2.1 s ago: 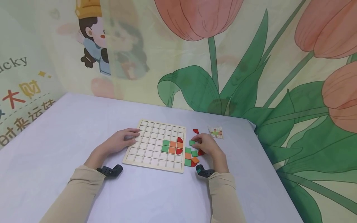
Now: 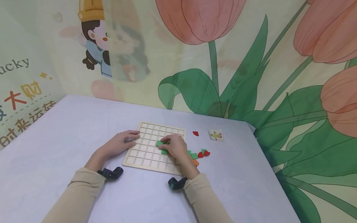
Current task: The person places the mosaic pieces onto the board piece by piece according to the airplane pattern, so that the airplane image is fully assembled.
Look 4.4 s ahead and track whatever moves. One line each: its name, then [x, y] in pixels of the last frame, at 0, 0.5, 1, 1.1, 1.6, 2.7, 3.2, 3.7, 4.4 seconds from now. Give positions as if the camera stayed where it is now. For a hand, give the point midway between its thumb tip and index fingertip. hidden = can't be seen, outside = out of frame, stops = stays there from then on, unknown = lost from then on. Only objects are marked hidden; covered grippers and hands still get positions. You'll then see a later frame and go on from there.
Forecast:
right hand: [158, 144] [158, 144] [158, 144] [158, 144] [159, 144] [173, 138] [203, 146] [206, 148] [202, 145]

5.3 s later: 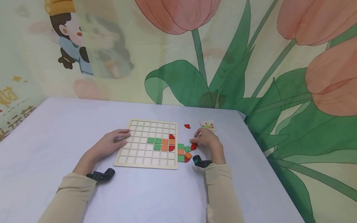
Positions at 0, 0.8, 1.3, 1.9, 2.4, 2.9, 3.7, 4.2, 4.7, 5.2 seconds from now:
green square tile: [193, 141] [189, 139] [188, 139] [189, 139] [187, 137] [185, 138] [185, 139] [184, 138] [180, 137] [174, 134]
right hand: [192, 140] [189, 138] [187, 141] [187, 141] [185, 141] [182, 141] [182, 141] [182, 140] [179, 139] [172, 136]

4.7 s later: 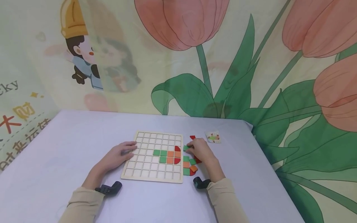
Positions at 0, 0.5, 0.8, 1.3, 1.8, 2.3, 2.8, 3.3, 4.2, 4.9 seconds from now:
green square tile: [186, 148] [180, 145] [172, 145] [158, 147] [150, 149] stops
right hand: [185, 149] [178, 147] [170, 147] [157, 149] [149, 151] [148, 151] [149, 151] [148, 151] [149, 153] [157, 147]

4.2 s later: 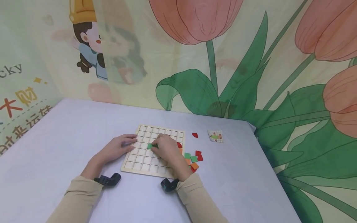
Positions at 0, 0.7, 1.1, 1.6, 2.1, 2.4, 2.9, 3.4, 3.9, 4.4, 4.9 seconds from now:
green square tile: [194, 159] [194, 159] [194, 159] [194, 159] [193, 156] [192, 153] [192, 147] [192, 145] [191, 142] [187, 139] [184, 140]
right hand: [150, 148] [159, 142] [183, 142] [191, 152] [191, 150] [191, 149] [191, 147] [191, 146] [190, 143] [186, 141] [183, 141]

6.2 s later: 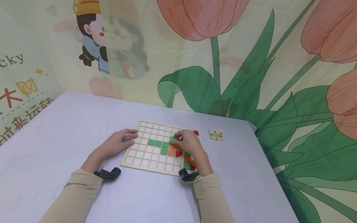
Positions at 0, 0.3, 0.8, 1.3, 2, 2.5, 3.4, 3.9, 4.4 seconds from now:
green square tile: [173, 139] [169, 140] [163, 144] [159, 145] [156, 149] stops
right hand: [171, 141] [167, 141] [161, 145] [158, 147] [155, 152] stops

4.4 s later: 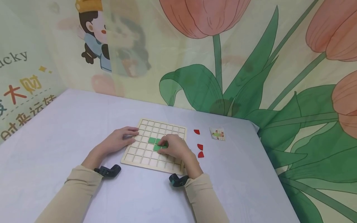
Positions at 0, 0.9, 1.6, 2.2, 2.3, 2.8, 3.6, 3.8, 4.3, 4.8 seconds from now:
green square tile: [188, 152] [188, 152] [188, 152] [188, 152] [188, 152] [189, 149] [189, 146] [189, 146] [189, 144] [176, 133]
right hand: [156, 150] [175, 143] [188, 148] [188, 148] [188, 147] [188, 148] [188, 148] [188, 148] [188, 145] [181, 134]

